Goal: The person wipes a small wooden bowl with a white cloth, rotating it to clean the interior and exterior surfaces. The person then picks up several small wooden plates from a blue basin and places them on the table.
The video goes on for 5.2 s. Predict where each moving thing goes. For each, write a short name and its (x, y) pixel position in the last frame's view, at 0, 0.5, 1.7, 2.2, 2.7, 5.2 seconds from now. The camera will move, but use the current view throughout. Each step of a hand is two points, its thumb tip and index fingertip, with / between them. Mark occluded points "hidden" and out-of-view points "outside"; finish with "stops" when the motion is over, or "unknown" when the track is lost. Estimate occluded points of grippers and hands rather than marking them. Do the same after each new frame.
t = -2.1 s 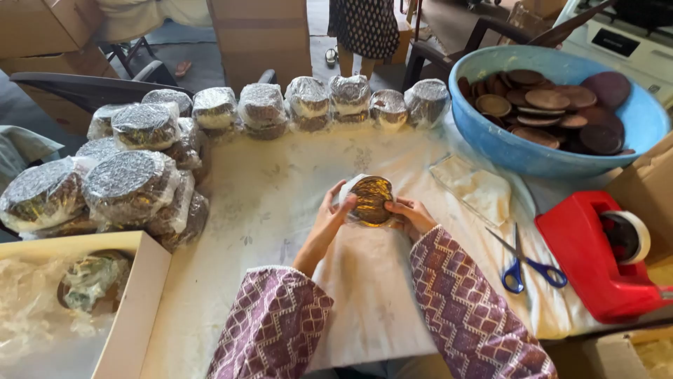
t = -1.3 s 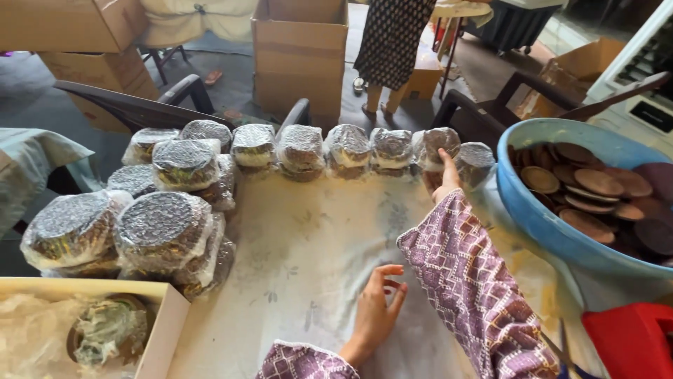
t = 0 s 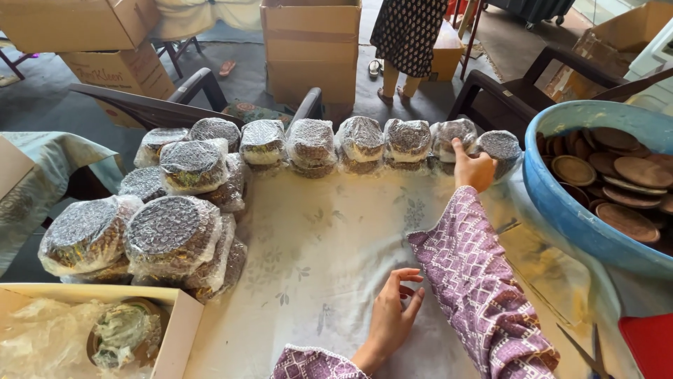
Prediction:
bubble-wrapped round wooden piece: (454, 139) (454, 139) (448, 141) (462, 159) stops
left hand: (423, 292)/(416, 273) (422, 293)/(416, 276) (420, 297)/(417, 282) (445, 345)/(443, 309) outside unknown
right hand: (454, 140)/(473, 157) (435, 148)/(449, 125) (423, 163)/(439, 125) (417, 250)/(414, 216) (392, 323)/(390, 278) (377, 295)/(385, 251)

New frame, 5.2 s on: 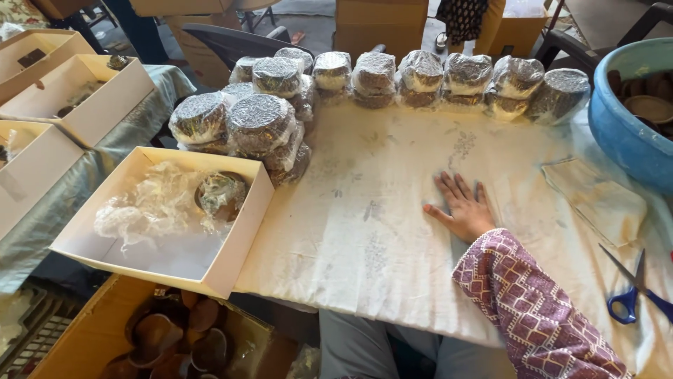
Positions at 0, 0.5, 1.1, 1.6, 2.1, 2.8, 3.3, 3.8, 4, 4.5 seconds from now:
small notched wooden bowl: hidden hidden (271, 350) (430, 235) (434, 189) (472, 162) (461, 179) (467, 176) stops
right hand: (428, 210)/(438, 177) (431, 210)/(442, 177) (423, 208)/(435, 177) (474, 179)/(462, 175) (519, 170)/(511, 169) (494, 170)/(486, 167) (450, 198)/(458, 186) (436, 200)/(433, 187) (437, 197)/(435, 186) (444, 193)/(438, 188)

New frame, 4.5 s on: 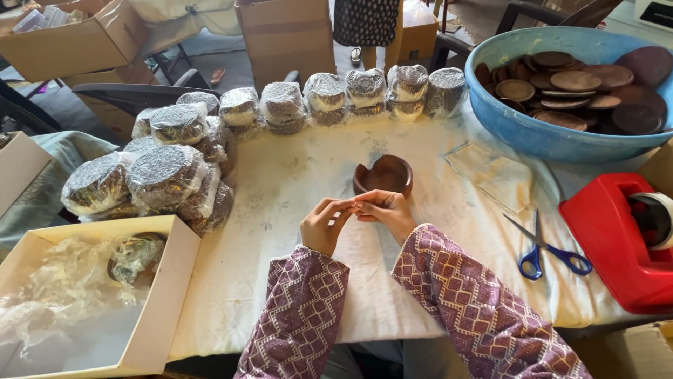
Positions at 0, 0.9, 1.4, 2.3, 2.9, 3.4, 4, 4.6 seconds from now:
small notched wooden bowl: (383, 178) (383, 178) (383, 178) (389, 191) (385, 190) (394, 194) (388, 217) (382, 217)
white wiping cloth: (492, 176) (492, 176) (492, 176) (492, 176) (467, 157) (343, 200) (357, 185) (371, 197)
left hand: (350, 208)/(349, 198) (104, 363)/(95, 330) (86, 285)/(91, 262) (392, 206)/(388, 193) (352, 179)/(365, 183) (347, 189)/(365, 191) (361, 198)/(375, 199) (352, 190)/(363, 191)
right hand: (362, 202)/(356, 198) (375, 187)/(370, 184) (368, 197)/(366, 192) (452, 168)/(453, 160) (482, 164)/(489, 163) (354, 216)/(346, 187) (386, 182)/(384, 168) (391, 180)/(391, 193)

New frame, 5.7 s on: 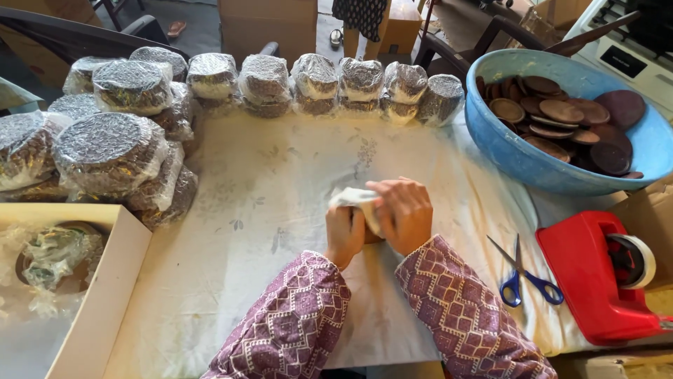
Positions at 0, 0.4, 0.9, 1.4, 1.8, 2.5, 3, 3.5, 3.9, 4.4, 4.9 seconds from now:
small notched wooden bowl: (370, 223) (390, 217) (389, 217) (387, 218) (387, 217) (385, 215) (374, 207) (351, 192) (354, 209) (369, 205) (365, 210)
white wiping cloth: (360, 204) (397, 199) (393, 210) (397, 201) (368, 210) (400, 196) (402, 202) (365, 196) (367, 179) (378, 196) (387, 203)
left hand: (357, 199)/(364, 206) (361, 202)/(367, 207) (358, 201)/(368, 206) (353, 198)/(366, 207) (359, 206)/(364, 212) (403, 235)/(379, 197) (375, 199)/(358, 193) (317, 185)/(352, 176) (335, 182)/(353, 188) (356, 190)/(363, 194) (348, 188)/(358, 197)
right hand: (381, 194)/(374, 184) (410, 178)/(397, 188) (367, 207)/(376, 207) (410, 179)/(399, 191) (369, 206)/(373, 207) (420, 173)/(404, 184) (424, 183)/(401, 165) (358, 222)/(371, 190) (361, 206)/(361, 173) (399, 200)/(386, 173) (401, 181)/(387, 188)

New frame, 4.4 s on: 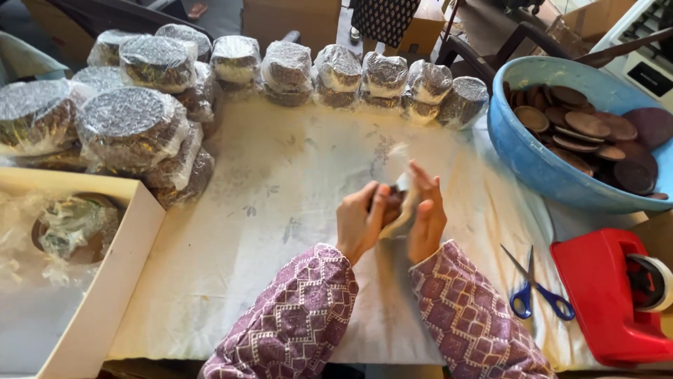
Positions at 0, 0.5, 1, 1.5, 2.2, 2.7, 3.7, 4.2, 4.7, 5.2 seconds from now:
small notched wooden bowl: (389, 205) (387, 210) (381, 206) (384, 216) (395, 219) (395, 219) (387, 220) (395, 221) stops
white wiping cloth: (403, 196) (407, 205) (442, 203) (440, 203) (402, 191) (403, 200) (392, 205) (428, 241) (408, 205) (416, 239)
left hand: (378, 189)/(383, 194) (372, 186)/(379, 197) (414, 226)/(393, 222) (369, 240)/(378, 172) (388, 255)/(366, 180) (391, 254)/(373, 185) (388, 255)/(376, 187) stops
right hand: (424, 202)/(411, 174) (423, 184)/(407, 189) (476, 179)/(457, 176) (475, 182)/(455, 181) (418, 198)/(415, 184) (409, 201)/(411, 189) (398, 223)/(385, 214) (412, 217)/(416, 221) (412, 210)/(400, 202) (395, 230)/(384, 228)

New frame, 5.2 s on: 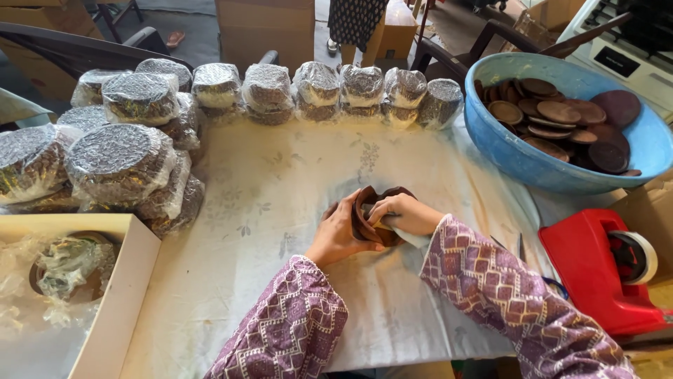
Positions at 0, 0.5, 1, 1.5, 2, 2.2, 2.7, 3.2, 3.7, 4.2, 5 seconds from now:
small notched wooden bowl: (381, 217) (385, 215) (386, 201) (385, 182) (378, 206) (387, 194) (377, 201) (394, 210) (387, 213) (372, 197) (371, 199)
white wiping cloth: (402, 231) (414, 177) (429, 186) (377, 191) (402, 183) (383, 192) (394, 192) (422, 209) (405, 224) (421, 227) (387, 199)
left hand: (380, 250)/(358, 188) (380, 253)/(362, 188) (371, 188)/(374, 193) (345, 186)/(362, 177) (358, 192)/(376, 187) (354, 190)/(372, 185) (351, 187)/(373, 185) (369, 187)/(383, 201) (373, 191)/(376, 196) (328, 186)/(342, 191) (382, 206)/(363, 192)
right hand: (382, 224)/(371, 223) (436, 183)/(425, 172) (441, 180)/(435, 170) (376, 231)/(374, 200) (385, 204)/(391, 171) (379, 218)/(384, 183) (384, 215)/(394, 179) (434, 184)/(418, 181) (412, 195)/(402, 197) (433, 177)/(414, 179) (398, 212)/(400, 180)

